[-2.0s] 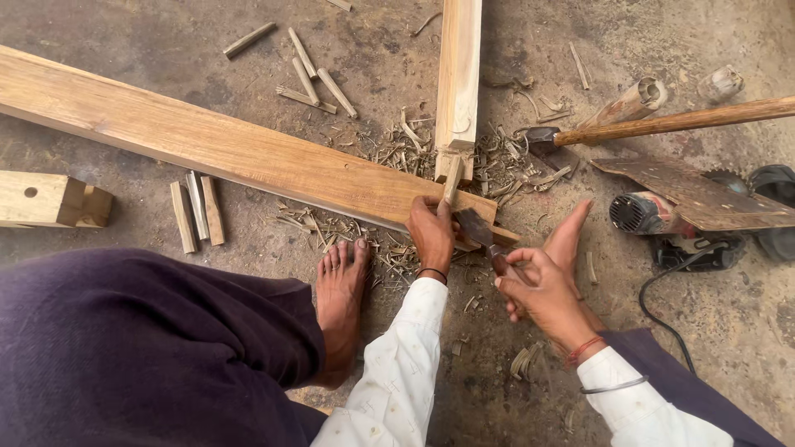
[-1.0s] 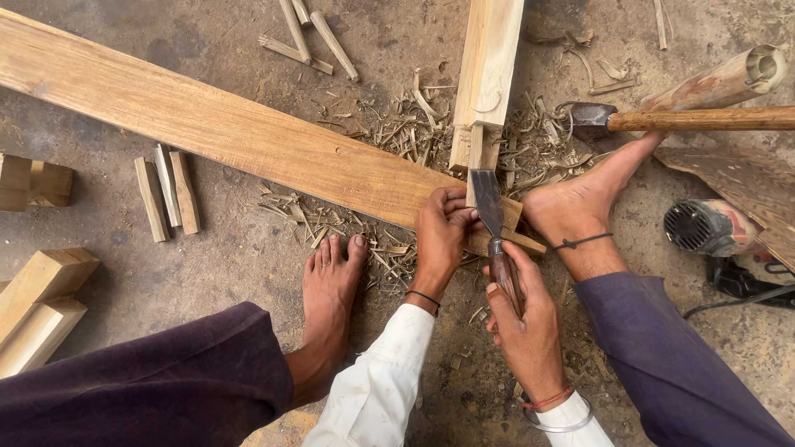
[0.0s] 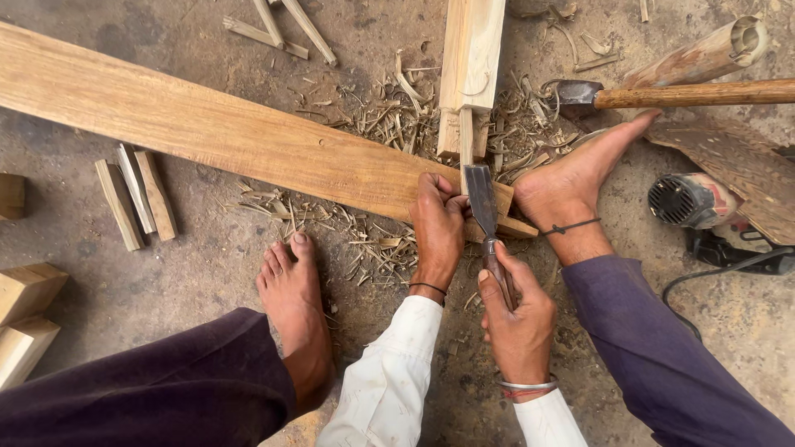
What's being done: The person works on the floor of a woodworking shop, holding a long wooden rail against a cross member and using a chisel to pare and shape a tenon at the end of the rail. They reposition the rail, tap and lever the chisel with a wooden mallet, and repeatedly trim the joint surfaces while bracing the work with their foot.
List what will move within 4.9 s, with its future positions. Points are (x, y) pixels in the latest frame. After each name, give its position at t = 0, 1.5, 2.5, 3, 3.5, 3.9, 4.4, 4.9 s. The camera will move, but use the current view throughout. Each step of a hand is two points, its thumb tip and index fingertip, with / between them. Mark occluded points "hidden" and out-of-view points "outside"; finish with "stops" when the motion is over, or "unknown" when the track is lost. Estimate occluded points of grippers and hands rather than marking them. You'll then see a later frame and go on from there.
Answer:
wood-handled chisel: (491, 241) (495, 255) (485, 192) (494, 185) (494, 247) stops
right hand: (481, 282)/(490, 250) (492, 292)/(501, 260) (483, 218)/(490, 192) (500, 210)/(503, 186) (491, 282)/(501, 250) (487, 282)/(500, 248) (489, 277)/(499, 247) (487, 272)/(497, 241)

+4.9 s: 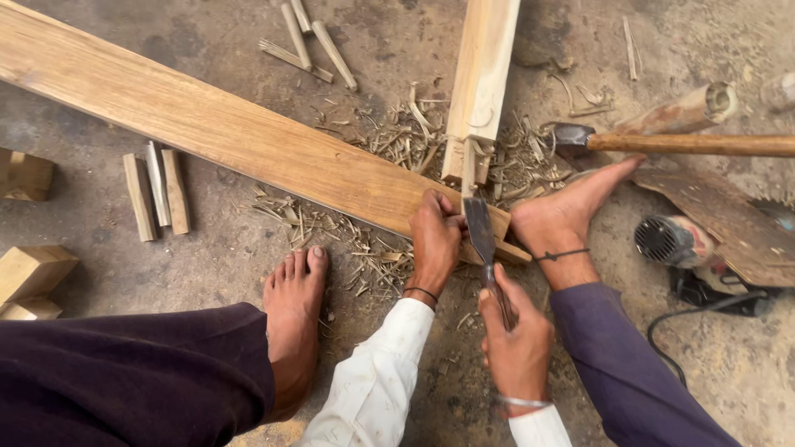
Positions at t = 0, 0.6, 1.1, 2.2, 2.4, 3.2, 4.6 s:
wood-handled chisel: (489, 266) (489, 243) (488, 258) (481, 232) (484, 249) (486, 248) (477, 198)
right hand: (482, 286)/(492, 259) (484, 274)/(493, 247) (486, 290)/(498, 260) (479, 258)/(489, 234) (481, 277)/(491, 251) (483, 275)/(490, 252) (472, 217)/(481, 202)

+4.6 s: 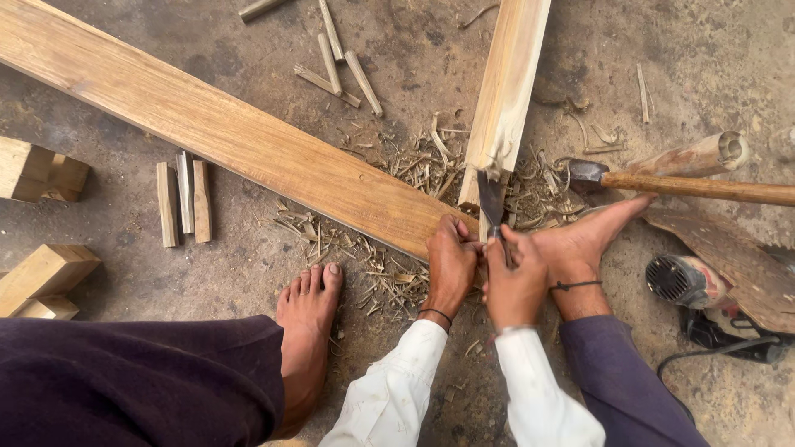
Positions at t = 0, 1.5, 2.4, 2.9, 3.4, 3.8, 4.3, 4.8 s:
wood-handled chisel: (496, 227) (507, 252) (500, 236) (496, 233) (496, 239) (492, 230) (548, 249) (501, 270)
left hand: (474, 240)/(465, 234) (475, 242)/(466, 237) (473, 242)/(465, 235) (476, 239)/(465, 233) (473, 241)/(464, 233) (473, 240)/(462, 232) (468, 242)/(474, 222) (473, 230)/(479, 213)
right hand: (490, 246)/(499, 231) (501, 280)/(509, 259) (495, 258)/(505, 239) (496, 252)/(504, 235) (493, 256)/(499, 239) (493, 243)/(505, 227) (534, 264)/(540, 248) (501, 289)/(506, 271)

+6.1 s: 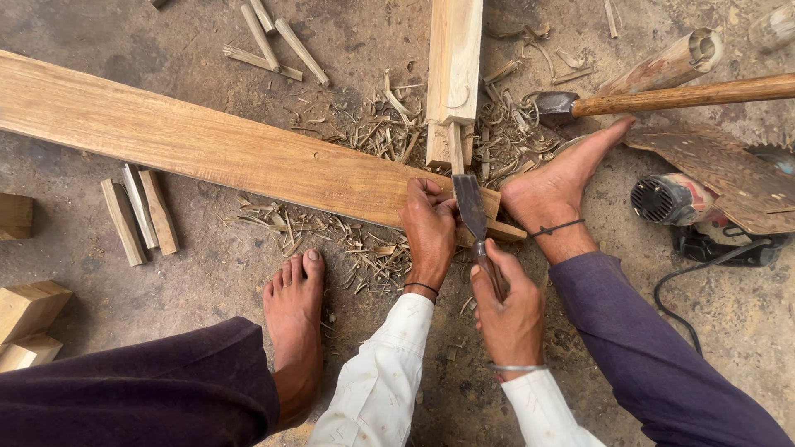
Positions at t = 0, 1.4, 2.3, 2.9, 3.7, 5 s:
wood-handled chisel: (479, 242) (482, 243) (481, 228) (481, 233) (472, 197) (495, 209)
right hand: (476, 275)/(483, 247) (480, 268)/(486, 242) (482, 260)/(492, 236) (479, 258)/(488, 232) (473, 218)/(482, 197) (500, 230)/(509, 209)

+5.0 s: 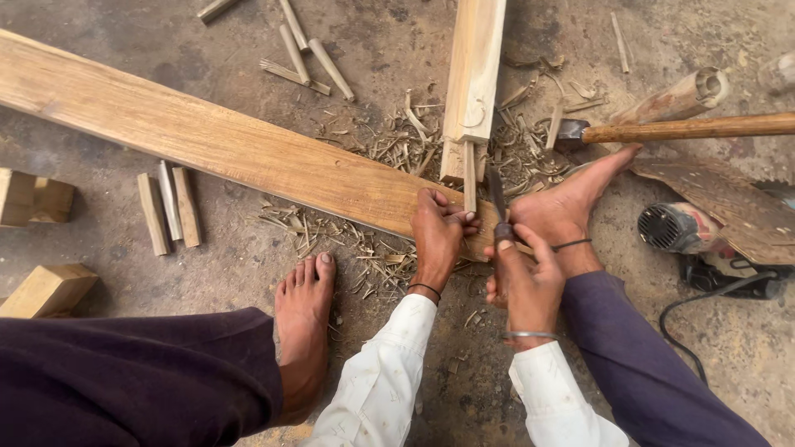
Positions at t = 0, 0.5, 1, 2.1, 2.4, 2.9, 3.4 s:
wood-handled chisel: (503, 223) (492, 242) (491, 226) (492, 200) (487, 195) (510, 226) (495, 248)
left hand: (463, 211)/(448, 202) (465, 210)/(450, 202) (466, 211)/(450, 203) (465, 214)/(448, 205) (461, 210)/(446, 200) (462, 208)/(462, 191) (466, 206)/(465, 200)
right hand: (507, 243)/(517, 225) (486, 259)/(494, 232) (489, 257)/(499, 234) (490, 224)/(500, 208) (482, 214)/(493, 202) (504, 266)/(522, 227) (492, 284)/(508, 253)

